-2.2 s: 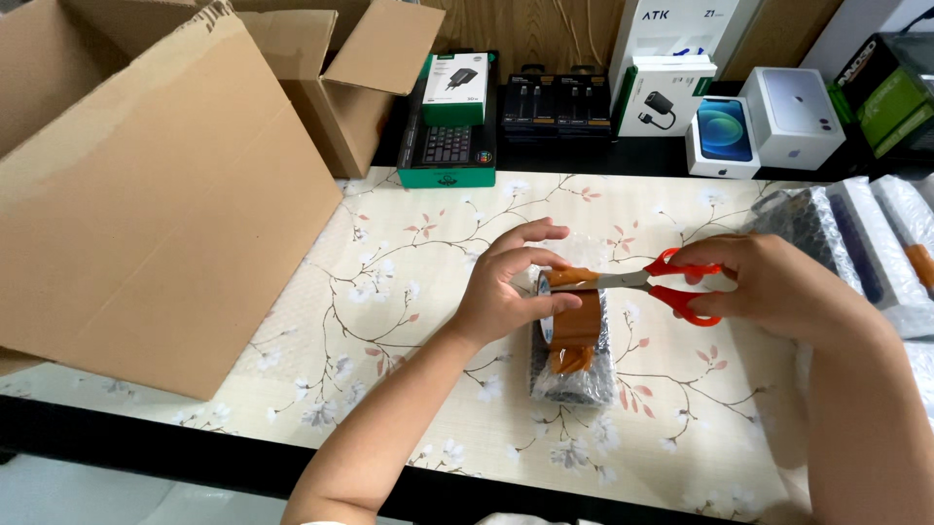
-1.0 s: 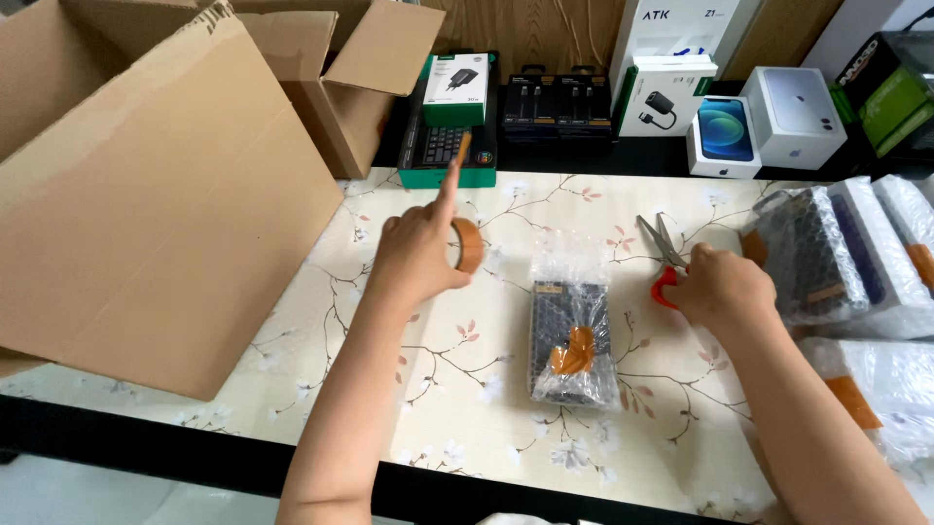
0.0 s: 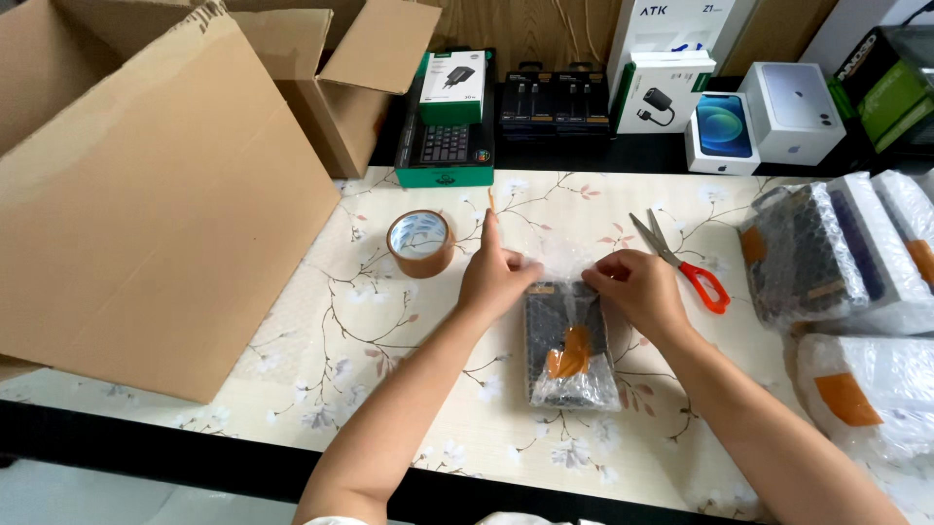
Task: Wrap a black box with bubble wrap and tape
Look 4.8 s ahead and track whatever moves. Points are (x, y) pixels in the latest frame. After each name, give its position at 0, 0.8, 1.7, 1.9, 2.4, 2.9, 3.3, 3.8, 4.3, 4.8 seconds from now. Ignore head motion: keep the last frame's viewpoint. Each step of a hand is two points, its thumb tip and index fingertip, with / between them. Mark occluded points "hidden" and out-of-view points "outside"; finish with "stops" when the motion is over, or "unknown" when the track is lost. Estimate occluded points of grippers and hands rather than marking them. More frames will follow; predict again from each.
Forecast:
bubble-wrapped black box: (568, 338) (570, 351) (567, 330) (572, 317) (572, 321) (571, 330) (578, 306) (569, 301) stops
strip of brown tape: (490, 200) (515, 205) (530, 193) (533, 192) (528, 192) (551, 211) (555, 196) (537, 175) (558, 185) (557, 190)
left hand: (538, 271)/(488, 214) (568, 283)/(518, 221) (567, 287)/(522, 211) (581, 306)/(524, 209) (575, 299)/(521, 212) (563, 276)/(540, 226) (571, 295)/(535, 204) (561, 303)/(532, 190) (561, 311)/(551, 198) (581, 307)/(550, 200)
right hand: (588, 276)/(597, 270) (588, 279)/(598, 251) (579, 295)/(587, 287) (578, 296)/(601, 247) (599, 295)/(589, 282) (571, 304)/(567, 306) (586, 289)/(608, 238) (579, 314)/(585, 256) (579, 310)/(592, 244) (579, 323)/(597, 227)

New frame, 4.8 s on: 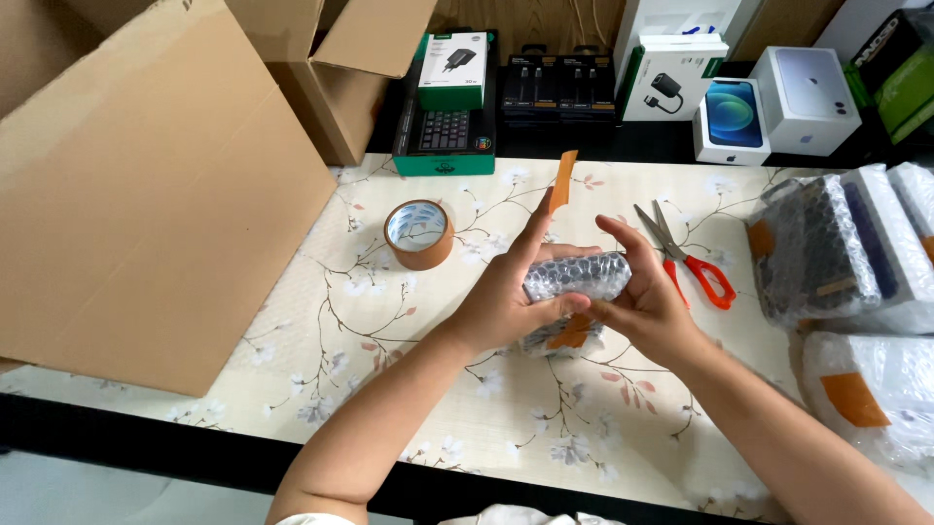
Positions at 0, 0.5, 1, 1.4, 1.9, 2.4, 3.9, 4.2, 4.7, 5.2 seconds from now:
bubble-wrapped black box: (571, 298) (602, 318) (566, 300) (548, 293) (568, 297) (563, 298) (579, 308) (581, 308) (585, 310) (592, 310)
strip of brown tape: (562, 181) (650, 240) (762, 223) (616, 214) (601, 247) (585, 293) (590, 294) (593, 310) (592, 300) (598, 315)
left hand: (586, 304)/(554, 192) (601, 333)/(625, 249) (587, 287)/(570, 191) (547, 269)/(553, 211) (567, 279)/(589, 246) (550, 275)/(575, 252) (573, 299)/(583, 269) (575, 301)/(583, 270) (582, 305)/(591, 270) (588, 312)/(604, 276)
right hand: (582, 319)/(602, 219) (647, 246)/(656, 215) (776, 220)/(777, 215) (552, 318)/(633, 217) (552, 298)/(616, 246) (582, 296)/(595, 281) (572, 301)/(573, 299) (591, 301)/(598, 301) (571, 300)/(577, 301) (582, 331)/(594, 271)

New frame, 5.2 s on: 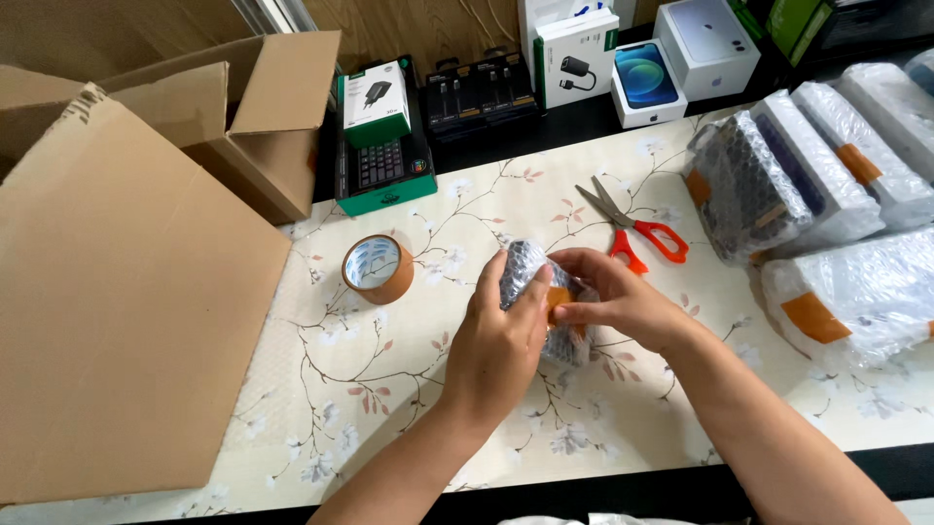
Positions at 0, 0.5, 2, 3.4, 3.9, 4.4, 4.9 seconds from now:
bubble-wrapped black box: (547, 302) (550, 298) (549, 303) (546, 285) (544, 289) (550, 344) (533, 373)
roll of brown tape: (376, 268) (376, 268) (376, 268) (376, 268) (376, 268) (383, 266) (486, 273)
left hand: (539, 307)/(545, 268) (560, 312)/(550, 270) (563, 351)/(478, 210) (548, 295)/(525, 268) (543, 278)/(523, 271) (411, 270)/(393, 230) (515, 287)/(492, 240)
right hand: (546, 323)/(545, 262) (551, 284)/(544, 259) (568, 310)/(576, 258) (566, 302)/(593, 218) (571, 289)/(590, 224) (583, 327)/(581, 261) (540, 276)/(534, 242)

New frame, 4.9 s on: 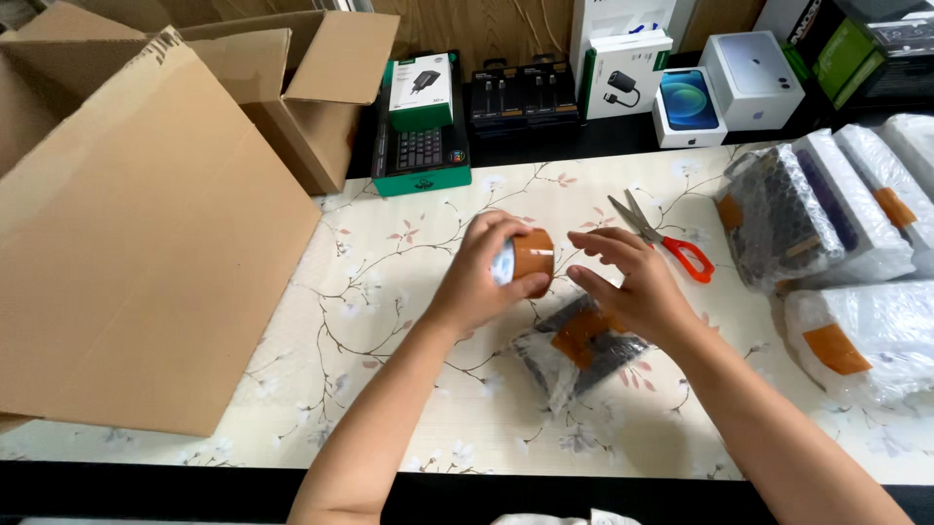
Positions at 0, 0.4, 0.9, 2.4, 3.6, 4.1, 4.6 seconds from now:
roll of brown tape: (522, 262) (539, 271) (544, 282) (544, 293) (548, 304) (543, 297) (524, 276)
red-handled scissors: (654, 236) (654, 236) (654, 236) (653, 239) (609, 257) (615, 254) (639, 207)
strip of brown tape: hidden hidden hidden hidden (554, 264) (489, 189) (491, 210)
left hand: (547, 281)/(529, 234) (566, 302)/(550, 250) (570, 309)/(555, 254) (538, 254)/(544, 253) (544, 261)/(556, 260) (529, 244)/(487, 181) (536, 270)/(482, 205)
right hand: (572, 274)/(570, 241) (570, 268)/(568, 260) (573, 279)/(568, 274) (661, 254)/(687, 268) (661, 280)/(626, 238) (665, 270)/(643, 237) (665, 238)/(674, 208)

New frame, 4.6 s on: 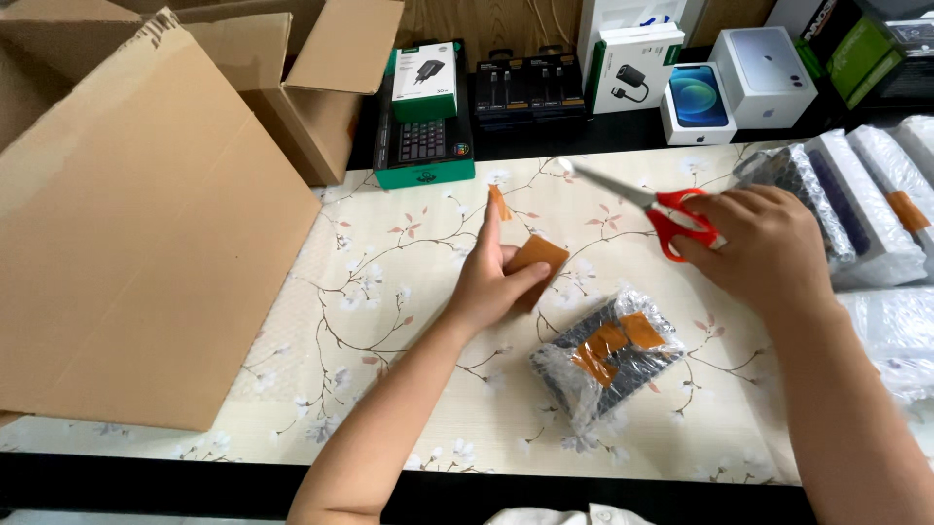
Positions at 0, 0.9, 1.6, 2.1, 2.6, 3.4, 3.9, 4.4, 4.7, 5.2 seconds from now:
bubble-wrapped black box: (607, 356) (607, 356) (617, 348) (614, 324) (597, 298) (609, 300) (597, 304) stops
roll of brown tape: (533, 271) (452, 237) stops
red-handled scissors: (651, 203) (657, 232) stops
strip of brown tape: (499, 203) (581, 242) (679, 205) (703, 172) (657, 202) (642, 235) (662, 211) (620, 312) (609, 311) (609, 313)
left hand: (545, 266)/(489, 197) (592, 312)/(587, 222) (604, 326)/(572, 267) (581, 298)/(571, 265) (572, 268)/(569, 234) (568, 272)/(579, 261) (594, 290)/(566, 275) (586, 290)/(568, 277) (593, 293)/(571, 281) (598, 299)/(577, 286)
right hand: (677, 235)/(687, 204) (664, 262)/(668, 247) (702, 251)/(702, 205) (651, 292)/(711, 191) (617, 283)/(683, 210) (638, 291)/(660, 231) (614, 302)/(676, 226) (643, 305)/(648, 300) (618, 316)/(625, 303) (619, 312)/(629, 299)

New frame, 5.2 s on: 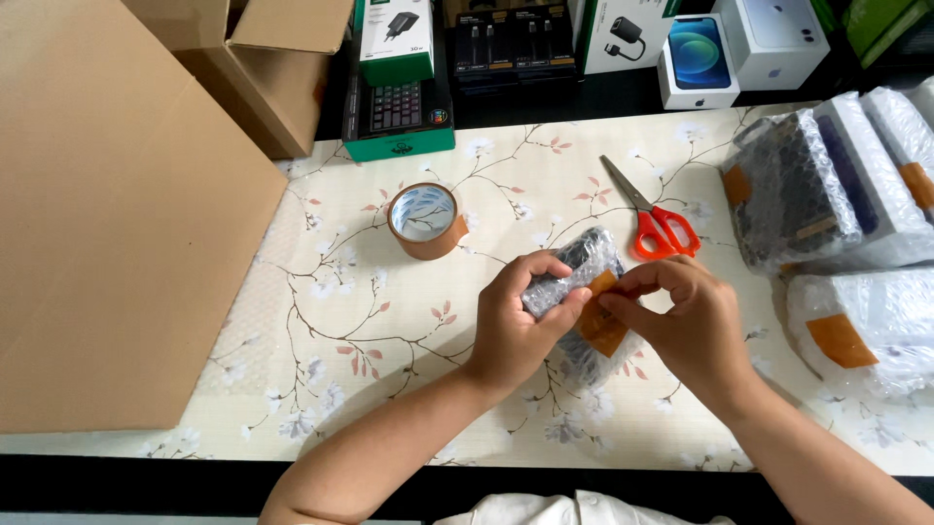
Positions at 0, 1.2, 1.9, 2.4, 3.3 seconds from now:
bubble-wrapped black box: (584, 305) (611, 322) (609, 323) (607, 294) (612, 270)
left hand: (585, 292)/(563, 277) (622, 344)/(613, 321) (609, 346)/(608, 278) (616, 374)/(638, 368) (573, 270)/(582, 225)
right hand: (608, 301)/(619, 286) (590, 344)/(591, 283) (609, 352)/(597, 307) (682, 364)/(638, 197) (606, 307)/(580, 310)

